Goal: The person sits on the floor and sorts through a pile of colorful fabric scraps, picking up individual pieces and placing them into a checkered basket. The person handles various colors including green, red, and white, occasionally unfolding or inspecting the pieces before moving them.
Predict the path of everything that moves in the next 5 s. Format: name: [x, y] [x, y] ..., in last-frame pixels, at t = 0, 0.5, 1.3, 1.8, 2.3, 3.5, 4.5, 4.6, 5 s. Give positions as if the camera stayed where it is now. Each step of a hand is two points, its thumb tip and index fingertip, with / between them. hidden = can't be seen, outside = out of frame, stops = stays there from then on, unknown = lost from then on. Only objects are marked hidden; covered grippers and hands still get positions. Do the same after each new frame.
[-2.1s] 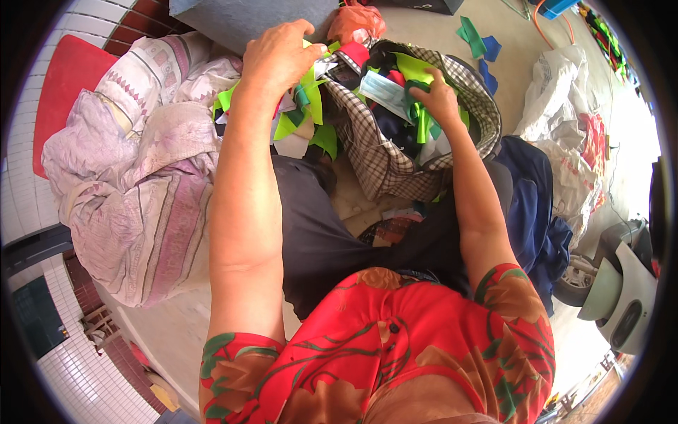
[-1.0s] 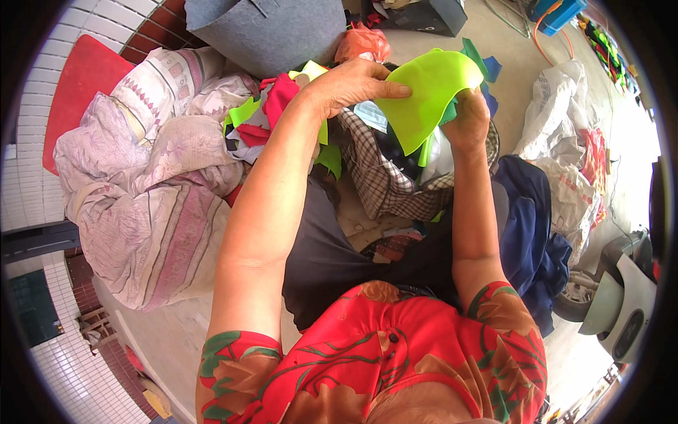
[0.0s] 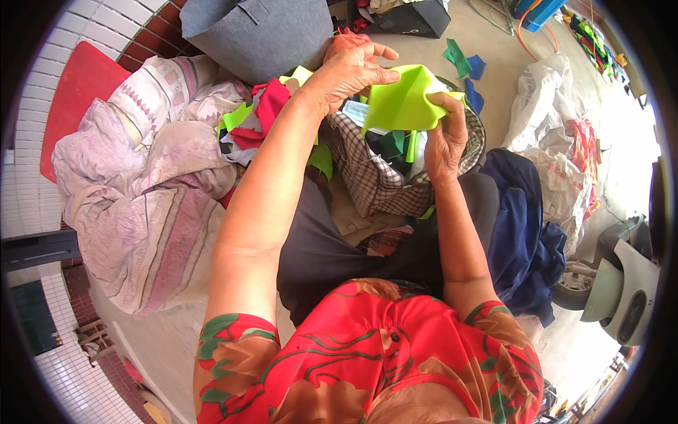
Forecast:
lime green triangular fabric piece: [405, 102] [393, 122] [384, 91] [394, 82] [351, 62] [363, 116] [238, 130] stops
dark green fabric strip: [393, 143] [394, 144] [397, 145] [402, 142] [421, 126] [390, 92] [259, 100] [248, 102] [248, 102]
bunch of lime green fabric offcuts: [412, 146] [412, 146] [412, 146] [412, 146] [412, 146] [412, 146] [417, 110] [410, 102] [419, 104]
left hand: [397, 76]/[398, 63] [400, 77]/[401, 91] [375, 57]/[383, 47] [364, 53]/[363, 43] [346, 38]/[345, 30] [374, 70]/[376, 58] [287, 37]/[275, 24] [317, 42]/[307, 27] [385, 69]/[379, 60]
right hand: [428, 111]/[431, 99] [424, 125]/[417, 126] [443, 102]/[439, 92] [456, 97]/[455, 86] [463, 94]/[465, 87] [457, 89]/[447, 80] [419, 106]/[422, 101] [424, 103]/[429, 94] [450, 87]/[448, 78]

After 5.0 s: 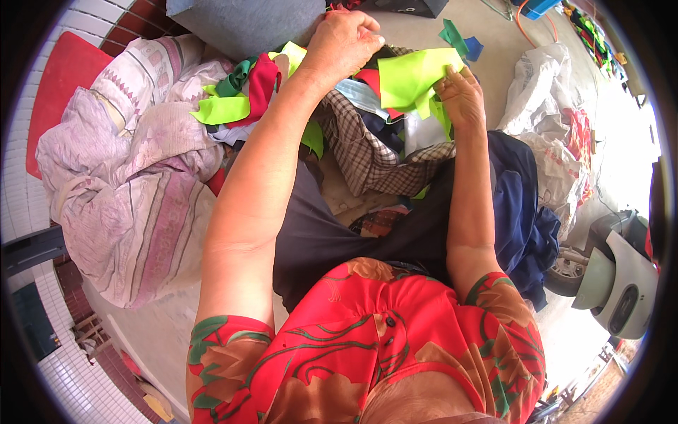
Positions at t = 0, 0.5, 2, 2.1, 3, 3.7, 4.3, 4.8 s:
bunch of lime green fabric offcuts: [417, 81] [440, 76] [428, 64] [428, 61] [441, 68] [409, 52] [377, 18] [414, 49]
left hand: [383, 42]/[376, 34] [419, 66]/[412, 59] [403, 29]/[414, 33] [397, 24]/[411, 24] [427, 86]/[422, 74] [379, 14]/[385, 18] outside [373, 5]/outside
right hand: [450, 65]/[447, 56] [464, 65]/[452, 51] [438, 74]/[433, 56] [444, 71]/[438, 57] [448, 63]/[450, 52] [431, 83]/[430, 74] [429, 84]/[429, 72] [434, 70]/[430, 64]

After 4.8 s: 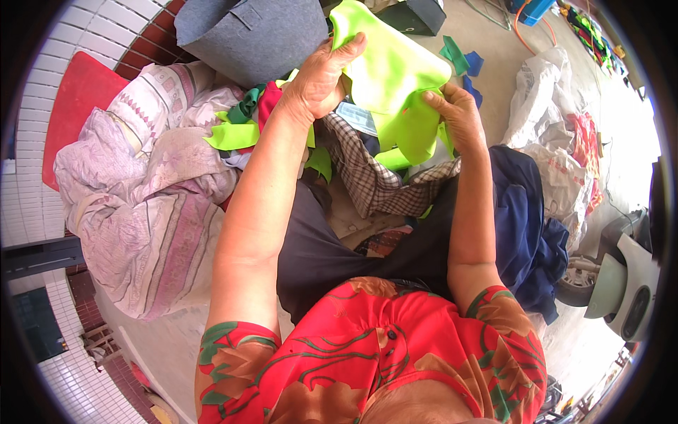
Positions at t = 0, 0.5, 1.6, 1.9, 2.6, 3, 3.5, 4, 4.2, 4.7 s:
bunch of lime green fabric offcuts: [394, 79] [419, 87] [447, 98] [406, 98] [247, 113] stops
red fabric scrap: [396, 116] [396, 116] [396, 116] [396, 116] [396, 116] [386, 108] [382, 123] [387, 119] [387, 119] hidden
left hand: [361, 36]/[374, 28] [373, 58]/[383, 48] [426, 120]/[424, 68] [401, 88]/[402, 74] [287, 68]/[270, 48] [313, 72]/[300, 53] [329, 74]/[315, 51] [329, 77]/[316, 56] [332, 76]/[319, 55] [339, 79]/[328, 57]
right hand: [428, 92]/[424, 86] [515, 87]/[493, 72] [481, 85]/[468, 69] [431, 82]/[426, 76] [415, 125]/[419, 109] [412, 142]/[412, 128] [369, 167]/[368, 165] [405, 132]/[431, 117] [396, 139]/[414, 127] [380, 154]/[380, 139]

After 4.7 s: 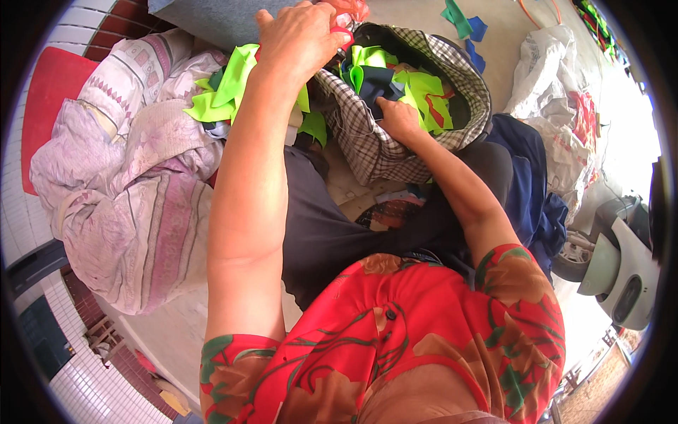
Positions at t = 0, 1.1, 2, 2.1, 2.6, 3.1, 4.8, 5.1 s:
navy fabric piece: [376, 88] [418, 46] [430, 33] [415, 27] [349, 11] [335, 17] [373, 94] [365, 107]
wide lime green fabric piece: [368, 58] [368, 58] [368, 58] [368, 58] [368, 58] [368, 58] [452, 70] [441, 67]
red fabric scrap: hidden [423, 93] [418, 99] [406, 129] stops
light blue face mask: hidden hidden [458, 95] [452, 97] [431, 117] stops
left hand: [344, 36]/[330, 11] [388, 54]/[372, 26] [397, 2]/[381, 1] outside outside outside [434, 41]/[419, 34] [422, 46]/[414, 36]
right hand: [381, 118]/[381, 102] [449, 70]/[445, 44] [468, 59]/[469, 36] [465, 60]/[465, 38] [465, 82]/[454, 61] [446, 58]/[440, 46] [422, 74]/[419, 58] [419, 75]/[416, 56]

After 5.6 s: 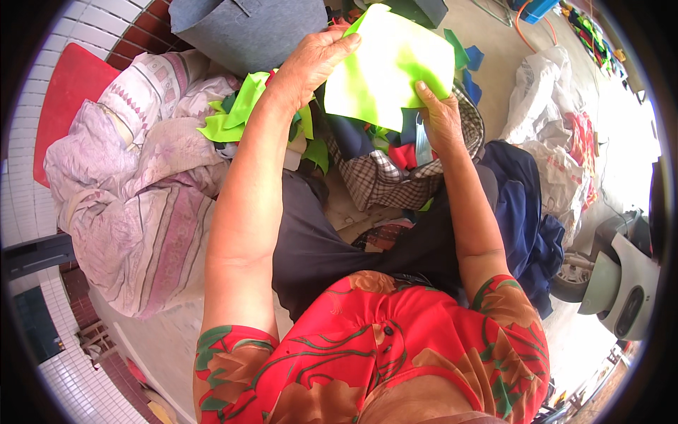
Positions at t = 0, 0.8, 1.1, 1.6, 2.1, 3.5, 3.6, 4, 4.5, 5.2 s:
navy fabric piece: [349, 135] [281, 107] [274, 107] [237, 123] stops
wide lime green fabric piece: [388, 68] [262, 65] [234, 66] [247, 88] [247, 88] [247, 88] [247, 88] [247, 88] [247, 88] hidden
pointed lime green fabric piece: hidden [383, 78] [383, 78] [386, 80] [384, 91] [380, 65] [372, 66] [344, 71] [258, 95] [258, 95]
red fabric scrap: [404, 156] [404, 156] [404, 156] [404, 156] [404, 156] [410, 108] [411, 112] [401, 149] stops
left hand: [361, 37]/[367, 45] [240, 31]/[234, 52] [210, 50]/[205, 55] [223, 38]/[218, 43] [298, 22]/[291, 22] [380, 49]/[382, 38] [378, 45]/[381, 34] [341, 40]/[345, 33] [244, 58]/[225, 55] [289, 41]/[271, 36]
right hand: [420, 84]/[414, 75] [450, 85]/[447, 78] [410, 91]/[412, 82] [399, 96]/[407, 76] [401, 114]/[400, 110] [422, 88]/[420, 83] [422, 89]/[420, 83] [425, 91]/[423, 88] [394, 96]/[406, 83] [406, 100]/[397, 91]

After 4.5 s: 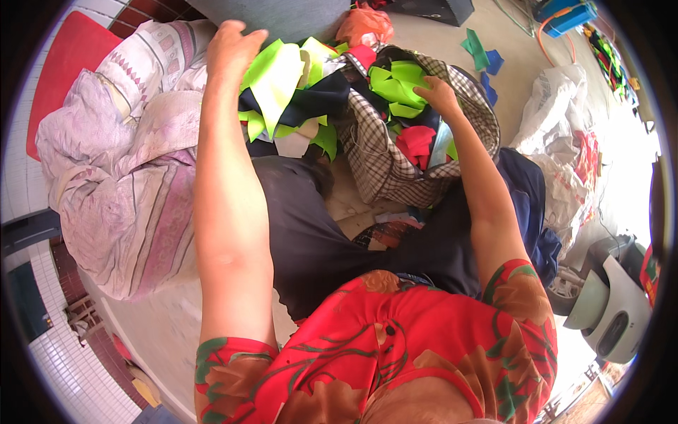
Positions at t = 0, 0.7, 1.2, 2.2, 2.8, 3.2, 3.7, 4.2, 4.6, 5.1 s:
large lime green fabric offcut: [400, 85] [408, 89] [466, 100] [437, 103] [455, 82] [463, 79] [445, 87] [419, 87] [431, 87] [429, 87]
lime green fabric strip: hidden hidden hidden hidden [418, 55] [409, 61] [429, 150] stops
left hand: [264, 31]/[242, 26] [322, 18]/[301, 10] [384, 42]/[369, 34] [433, 64]/[428, 63] [404, 14]/[408, 16] [393, 20]/[397, 13] [430, 85]/[425, 64] [416, 79]/[416, 67] [428, 36]/[431, 40] [430, 54]/[425, 54]
right hand: [414, 90]/[427, 78] [424, 96]/[416, 85] [471, 105]/[469, 89] [461, 91]/[440, 84] [483, 88]/[464, 76] [495, 90]/[476, 74] [482, 96]/[454, 75] [452, 92]/[443, 76] [471, 87]/[448, 74] [466, 83]/[446, 73]

